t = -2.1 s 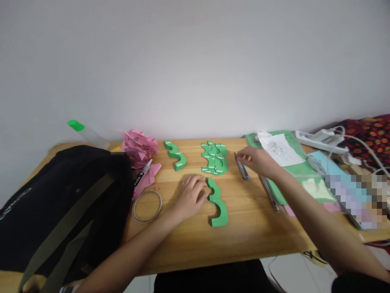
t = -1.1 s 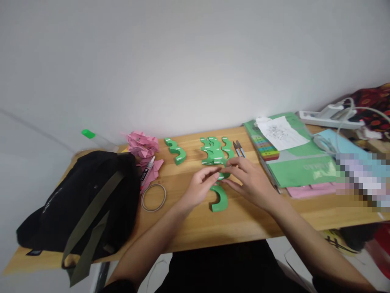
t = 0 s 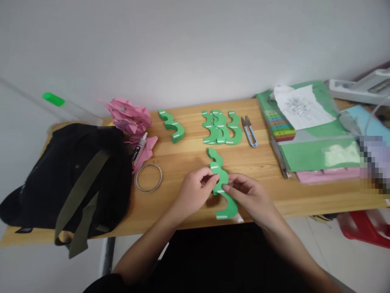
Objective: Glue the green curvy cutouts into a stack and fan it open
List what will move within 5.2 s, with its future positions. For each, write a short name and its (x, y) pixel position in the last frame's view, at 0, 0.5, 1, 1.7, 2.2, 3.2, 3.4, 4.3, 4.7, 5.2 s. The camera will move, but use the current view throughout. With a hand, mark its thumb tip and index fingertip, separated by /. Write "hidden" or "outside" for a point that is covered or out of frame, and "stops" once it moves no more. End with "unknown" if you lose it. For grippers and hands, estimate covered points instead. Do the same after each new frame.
stack of green curvy cutouts: (215, 160) (215, 160) (205, 163) (203, 161) (204, 160) (209, 162) (211, 163) (213, 167) (213, 168) (215, 169)
green curvy cutout with tape strips: (222, 190) (225, 171) (219, 170) stops
left hand: (218, 176)/(216, 185) (209, 156)/(212, 148) (211, 158)/(211, 150) (212, 155)/(216, 155) (209, 155)/(214, 154) (215, 163)/(213, 154) stops
right hand: (223, 187)/(223, 184) (224, 163)/(225, 171) (216, 164)/(220, 171) (216, 164)/(220, 171) (215, 163)/(219, 170) (216, 163)/(220, 170) (216, 163)/(221, 169) (224, 181)/(229, 177) (222, 184)/(229, 176) (219, 190)/(216, 189)

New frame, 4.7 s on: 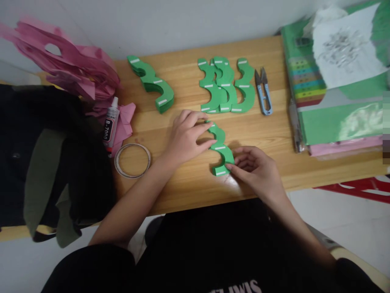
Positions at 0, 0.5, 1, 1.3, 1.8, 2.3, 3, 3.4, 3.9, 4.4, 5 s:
stack of green curvy cutouts: (221, 151) (220, 151) (220, 149) (222, 152) (221, 151) (218, 162) (213, 156) stops
green curvy cutout with tape strips: (221, 148) (220, 148) (220, 147) (222, 150) (221, 148) (217, 160) (204, 158) stops
left hand: (215, 140)/(213, 128) (214, 140)/(214, 127) (206, 128)/(211, 118) (219, 142)/(223, 132) (209, 142)/(213, 138) (221, 151)/(214, 147) (200, 149)/(216, 143) (200, 163)/(216, 154) stops
right hand: (225, 165)/(232, 153) (221, 170)/(217, 168) (222, 176)/(217, 170) (219, 181)/(211, 171) (223, 170)/(225, 148) (225, 182)/(221, 164) (220, 154)/(215, 141) (221, 147)/(215, 143) (219, 146)/(215, 145) (216, 143)/(214, 143) (221, 143)/(215, 143)

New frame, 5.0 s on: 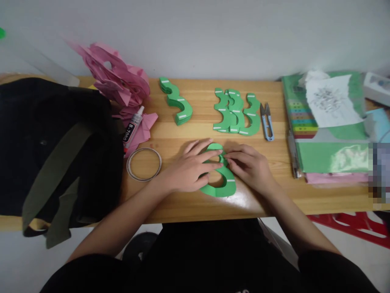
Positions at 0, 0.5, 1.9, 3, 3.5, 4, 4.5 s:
left hand: (206, 174)/(224, 168) (205, 174)/(222, 166) (226, 222)/(223, 196) (227, 217)/(223, 188) (227, 215)/(223, 188) (227, 215)/(223, 189) (232, 213)/(228, 191)
right hand: (229, 159)/(223, 159) (324, 107)/(319, 109) (229, 180)/(228, 179) (228, 179)/(226, 179) (231, 180)/(227, 180) (230, 180)/(228, 180) (356, 104)/(352, 106)

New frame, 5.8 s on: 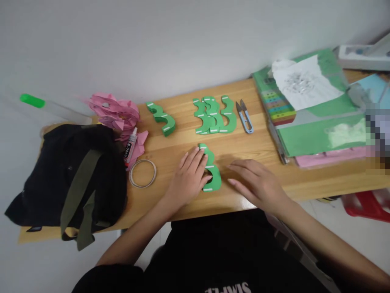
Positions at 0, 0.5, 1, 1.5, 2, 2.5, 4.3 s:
left hand: (209, 174)/(207, 157) (206, 171)/(211, 159) (208, 172)/(210, 160) (204, 165)/(206, 155) stops
right hand: (231, 180)/(227, 169) (220, 207)/(209, 181) (217, 179)/(210, 174) (207, 119)/(205, 119) (205, 146)/(202, 148) (203, 147)/(203, 149) unknown

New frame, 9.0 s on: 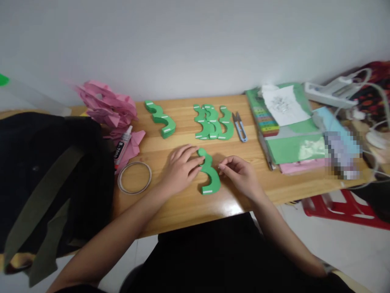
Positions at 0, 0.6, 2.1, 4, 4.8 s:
green curvy cutout with tape strips: (226, 121) (226, 121) (226, 121) (226, 121) (236, 126)
left hand: (200, 166)/(204, 160) (205, 171)/(205, 171) (202, 183)/(201, 188) (205, 187)/(202, 190) (203, 170)/(203, 174)
right hand: (219, 165)/(221, 168) (212, 188)/(207, 187) (206, 194)/(204, 194) (300, 90)/(295, 92) (240, 128)/(243, 135)

